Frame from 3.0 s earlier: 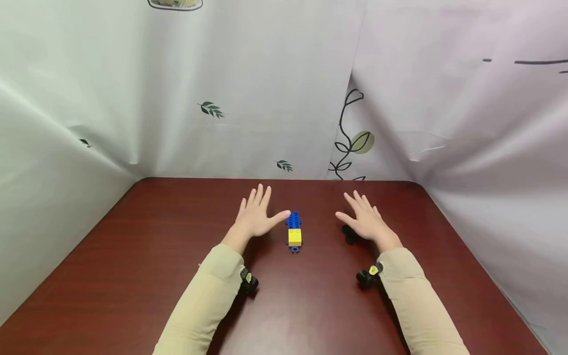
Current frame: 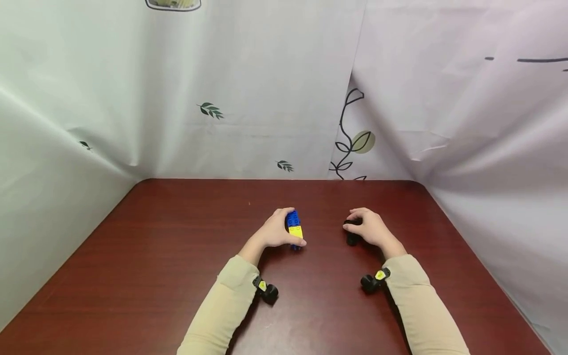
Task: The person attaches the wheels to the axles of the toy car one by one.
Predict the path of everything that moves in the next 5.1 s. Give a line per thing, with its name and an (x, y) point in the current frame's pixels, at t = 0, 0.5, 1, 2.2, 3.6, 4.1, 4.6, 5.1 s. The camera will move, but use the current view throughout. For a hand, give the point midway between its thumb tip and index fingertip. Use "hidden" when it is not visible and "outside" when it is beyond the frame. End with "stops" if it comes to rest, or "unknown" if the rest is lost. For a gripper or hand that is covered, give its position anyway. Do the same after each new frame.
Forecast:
blue and yellow toy car: (295, 228) (293, 222) (293, 215) (299, 217) (301, 212) stops
black toy wheel: (349, 223) (345, 212) (330, 204) (323, 205) (315, 203) (314, 205) stops
left hand: (296, 225) (294, 219) (293, 211) (296, 213) (295, 206) stops
right hand: (344, 225) (339, 215) (325, 205) (318, 207) (314, 206) (310, 207) stops

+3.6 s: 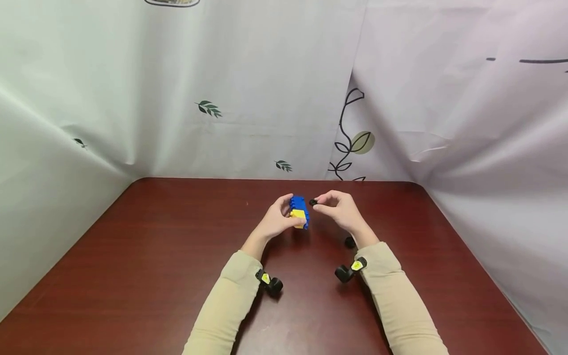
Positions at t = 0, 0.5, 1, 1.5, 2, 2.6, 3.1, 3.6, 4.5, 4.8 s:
right hand: (313, 206) (309, 208) (307, 208) (306, 210) (305, 210) (305, 201) stops

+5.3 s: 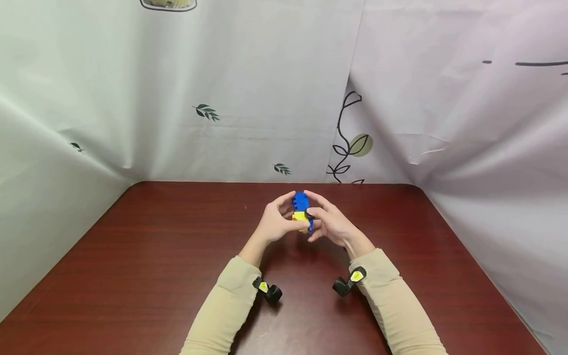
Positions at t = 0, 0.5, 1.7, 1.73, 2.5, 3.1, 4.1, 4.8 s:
right hand: (302, 201) (302, 200) (306, 203) (307, 204) (332, 214) (347, 218) (348, 228) (348, 228)

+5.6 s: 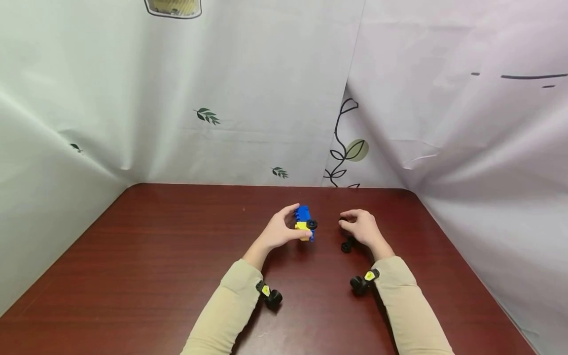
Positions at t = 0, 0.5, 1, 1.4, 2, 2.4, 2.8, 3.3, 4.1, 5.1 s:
blue and yellow toy car: (304, 223) (304, 223) (306, 226) (308, 227) (309, 225) (310, 226) (311, 226) (312, 226) (315, 226) (316, 222)
black toy wheel: (311, 225) (312, 225) (314, 228) (316, 228) (317, 228) (317, 229) (319, 229) (320, 231) (323, 233) (325, 229)
black toy wheel: (343, 219) (330, 213) (327, 208) (326, 208) (323, 209) (320, 208) (317, 209) (316, 208) (319, 209) (321, 206)
left hand: (301, 219) (302, 219) (304, 221) (305, 222) (306, 221) (307, 221) (308, 221) (309, 221) (314, 222) (314, 218)
right hand: (338, 220) (324, 213) (322, 208) (320, 208) (320, 209) (320, 209) (315, 211) (314, 210) (316, 203) (313, 203)

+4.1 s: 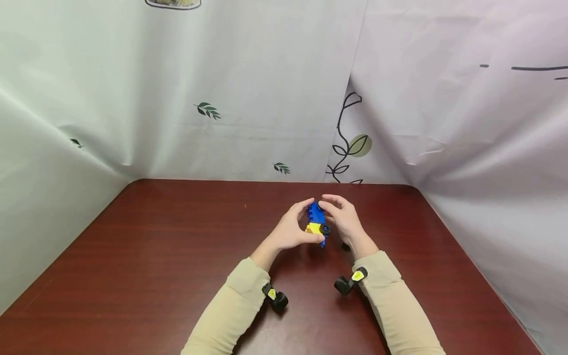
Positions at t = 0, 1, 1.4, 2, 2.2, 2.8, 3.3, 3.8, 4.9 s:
blue and yellow toy car: (317, 223) (318, 219) (317, 221) (317, 222) (318, 222) (317, 220) (317, 215) (312, 214) (306, 212)
black toy wheel: (325, 230) (327, 226) (326, 228) (326, 229) (326, 230) (325, 229) (323, 229) (316, 231) (310, 225)
left hand: (315, 219) (315, 215) (315, 216) (315, 218) (315, 219) (314, 217) (314, 214) (307, 205) (298, 206)
right hand: (318, 200) (315, 200) (314, 200) (314, 203) (314, 203) (318, 199) (318, 200) (315, 200) (306, 208)

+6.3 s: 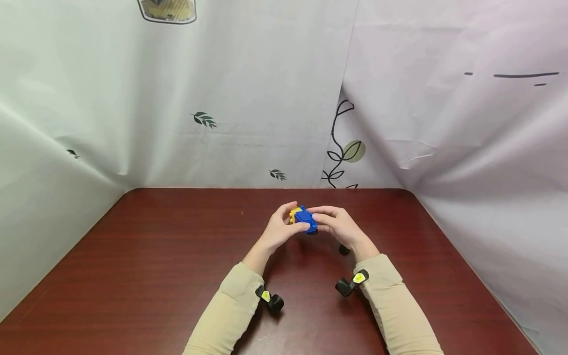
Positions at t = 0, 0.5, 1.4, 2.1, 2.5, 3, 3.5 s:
black toy wheel: (344, 249) (344, 249) (344, 249) (344, 249) (344, 247) (342, 245) (338, 233)
left hand: (299, 214) (301, 214) (303, 220) stops
right hand: (307, 214) (310, 212) (332, 228) (338, 248) (339, 251) (336, 249) (332, 237)

